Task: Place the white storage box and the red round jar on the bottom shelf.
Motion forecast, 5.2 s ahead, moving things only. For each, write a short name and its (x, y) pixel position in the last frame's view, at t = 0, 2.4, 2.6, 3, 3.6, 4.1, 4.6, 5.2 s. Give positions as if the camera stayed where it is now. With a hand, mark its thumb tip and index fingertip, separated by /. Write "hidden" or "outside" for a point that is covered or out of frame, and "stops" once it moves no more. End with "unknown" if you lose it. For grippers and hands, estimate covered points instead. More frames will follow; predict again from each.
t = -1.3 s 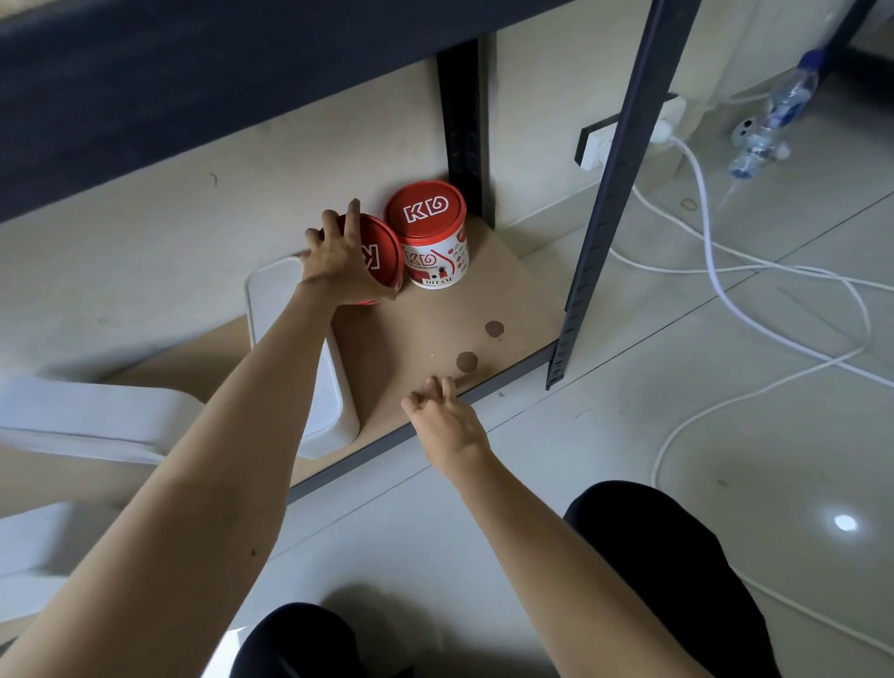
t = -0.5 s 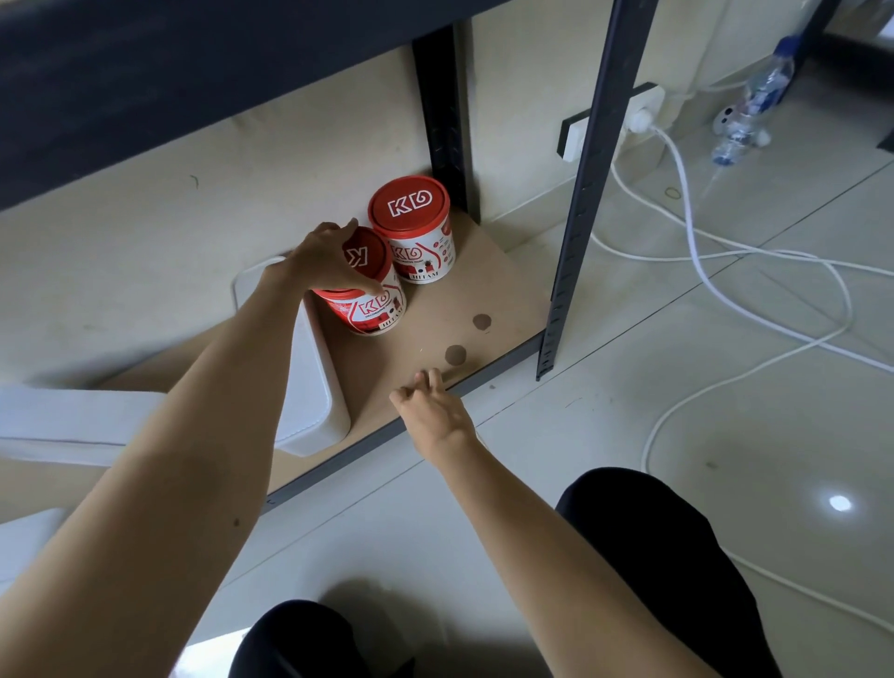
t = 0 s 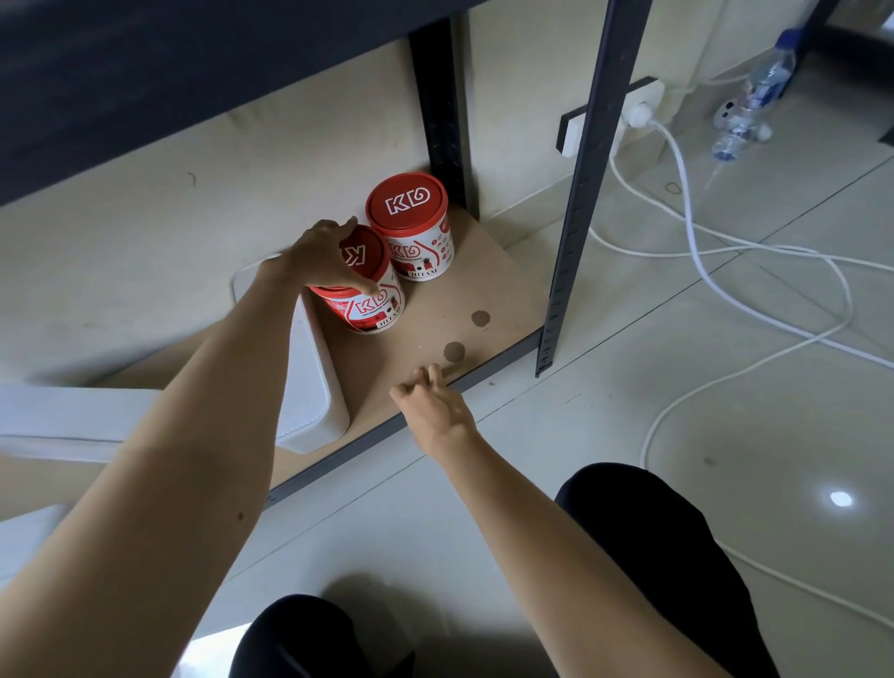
red-lidded round KIG jar: (412, 225) (425, 236) (427, 236) (430, 237) (418, 252) stops
left hand: (373, 291)/(351, 218) (464, 211)/(424, 185) (463, 209)/(425, 183) (465, 208)/(425, 182) (378, 280)/(343, 246) (184, 463)/(163, 451) (174, 529)/(160, 498) (167, 527)/(160, 499)
right hand: (428, 413)/(406, 383) (466, 353)/(462, 320) (465, 353)/(462, 320) (465, 354)/(462, 321) (471, 354)/(465, 326) (173, 368)/(177, 342) (132, 453)/(97, 406) (111, 380)/(99, 371)

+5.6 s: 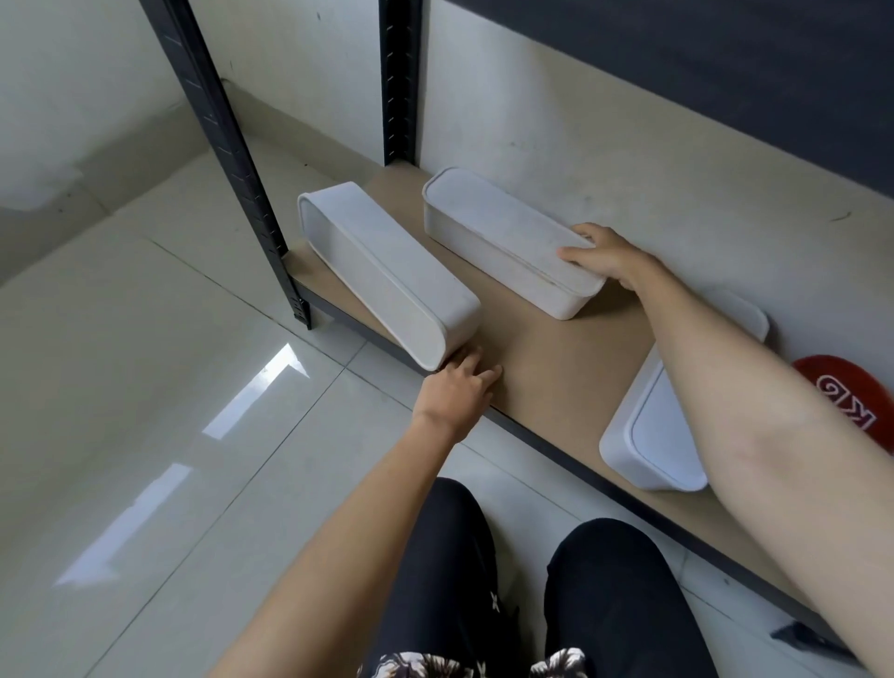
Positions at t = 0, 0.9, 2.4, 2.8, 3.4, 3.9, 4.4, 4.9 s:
long white lidded storage box: (670, 398) (670, 398) (670, 398) (670, 398) (670, 398) (670, 398) (670, 398) (647, 384)
long white lidded storage box: (390, 274) (390, 274) (402, 259) (398, 256) stops
left hand: (492, 386)/(499, 358) (485, 396)/(499, 362) (502, 419)/(510, 383) (501, 420)/(509, 383) (500, 420)/(508, 384) (490, 411)/(511, 383) (482, 421)/(512, 389) (468, 405)/(483, 380)
right hand: (553, 257)/(567, 236) (493, 275)/(524, 221) (442, 315)/(473, 245) (437, 308)/(466, 246) (434, 311)/(465, 250) (601, 325)/(595, 305) (736, 424)/(643, 371) (648, 440)/(610, 350)

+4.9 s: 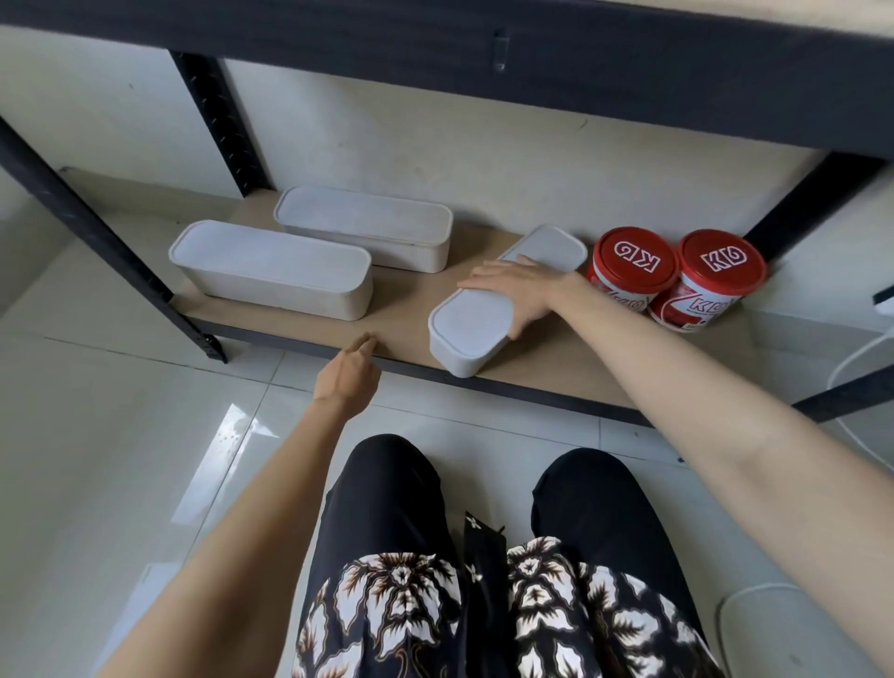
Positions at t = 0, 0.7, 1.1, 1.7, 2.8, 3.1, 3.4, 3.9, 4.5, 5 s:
red-lidded round KIG jar: (630, 270) (630, 270) (630, 270) (630, 270) (630, 270) (626, 279) (627, 278) (629, 253) (634, 243) (633, 240)
red-lidded round KIG jar: (708, 280) (708, 280) (708, 280) (708, 280) (708, 280) (703, 280) (701, 279) (702, 270) (705, 256) (704, 251)
long white lidded storage box: (506, 299) (489, 304) (487, 300) (486, 298) (468, 298) stops
left hand: (368, 365)/(376, 342) (357, 363)/(370, 351) (357, 362)/(372, 349) (358, 363)/(371, 347) (613, 295)/(620, 244) (617, 303)/(641, 250) (621, 299)/(647, 250) (625, 273)/(650, 227) (631, 261)/(655, 215) (628, 258)/(654, 213)
right hand: (512, 337)/(464, 281) (441, 328)/(449, 269) (430, 317)/(449, 262) (429, 315)/(451, 261) (689, 280)/(720, 253) (683, 308)/(745, 267) (704, 305)/(754, 260) (703, 295)/(753, 252) (705, 279)/(755, 236) (703, 278)/(752, 234)

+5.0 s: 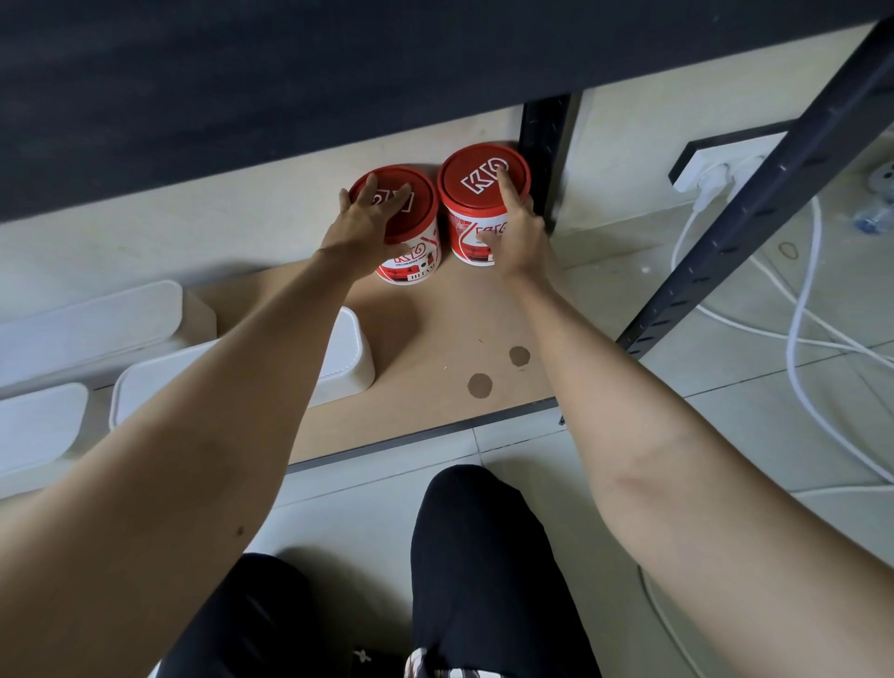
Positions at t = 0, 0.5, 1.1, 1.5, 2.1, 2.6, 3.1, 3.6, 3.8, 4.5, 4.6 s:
long white lidded storage box: (240, 372) (240, 372) (240, 372) (240, 372) (240, 372) (240, 372) (259, 369) (276, 357) (268, 343) (252, 303) (251, 297)
long white lidded storage box: (95, 335) (95, 335) (95, 335) (95, 335) (95, 335) (95, 335) (95, 335) (88, 330) (55, 334) (37, 333) (37, 333)
left hand: (400, 248)/(403, 186) (397, 250)/(404, 188) (394, 258)/(403, 190) (358, 257)/(384, 194) (362, 265)/(385, 194) (267, 302)/(258, 245) (112, 368)/(120, 324) (175, 335)/(180, 322) (138, 331)/(136, 316) (70, 340)/(88, 323) (66, 341)/(88, 324)
right hand: (485, 235)/(509, 167) (485, 235)/(509, 167) (469, 238)/(516, 175) (492, 247)/(530, 180) (484, 249)/(529, 184) (390, 308)/(414, 254) (227, 435)/(208, 356) (256, 397)/(227, 335) (251, 384)/(224, 323) (243, 345)/(217, 285) (242, 340)/(216, 279)

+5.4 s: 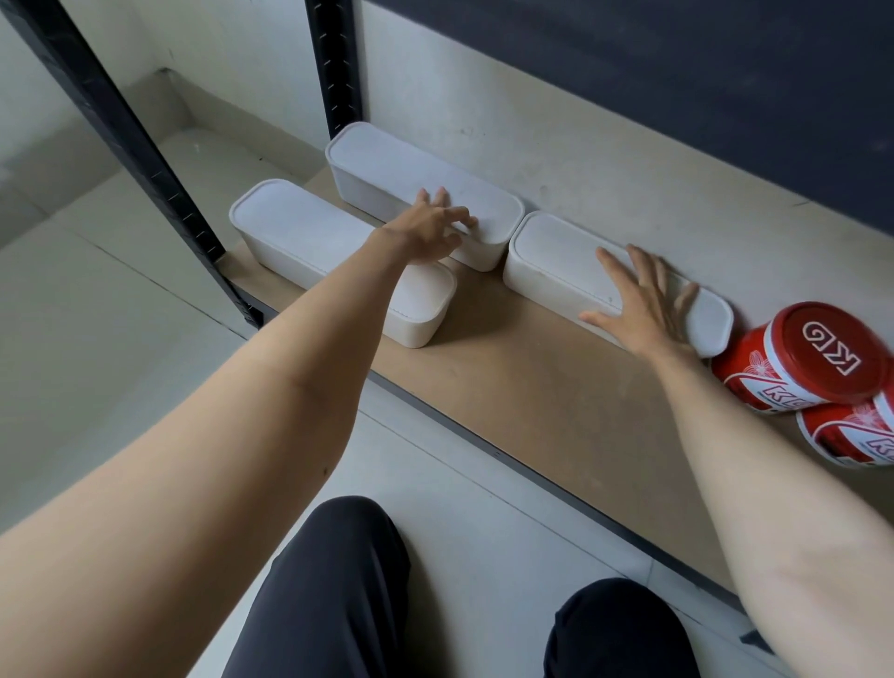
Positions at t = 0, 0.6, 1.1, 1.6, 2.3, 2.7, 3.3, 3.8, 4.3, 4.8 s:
long white lidded storage box: (616, 285) (617, 281) (616, 280) (590, 284) stops
long white lidded storage box: (335, 259) (335, 259) (335, 259) (335, 259) (355, 257) (388, 246) (402, 239) stops
left hand: (454, 236)/(471, 223) (453, 236)/(472, 219) (454, 236)/(473, 217) (451, 235)/(462, 207) (308, 311)/(290, 291) (334, 330)/(295, 294) (333, 331)/(294, 291) (334, 330)/(296, 291) (333, 327)/(295, 289) (326, 321)/(297, 272)
right hand: (582, 315)/(603, 251) (582, 311)/(604, 247) (582, 311)/(605, 245) (550, 308)/(588, 240) (363, 303)/(355, 252) (390, 291)/(383, 245) (404, 281)/(396, 235) (410, 276)/(400, 232) (412, 274)/(402, 230) (396, 289)/(395, 234)

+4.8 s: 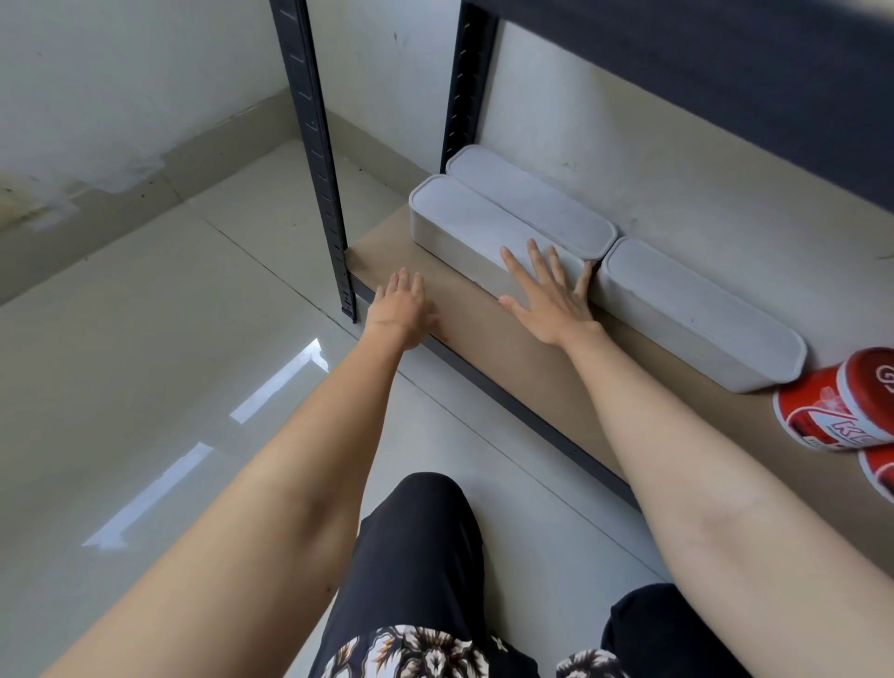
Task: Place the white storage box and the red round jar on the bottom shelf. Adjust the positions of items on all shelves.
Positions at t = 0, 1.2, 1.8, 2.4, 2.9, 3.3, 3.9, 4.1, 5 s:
left hand: (435, 316)/(413, 271) outside outside outside outside outside outside outside outside

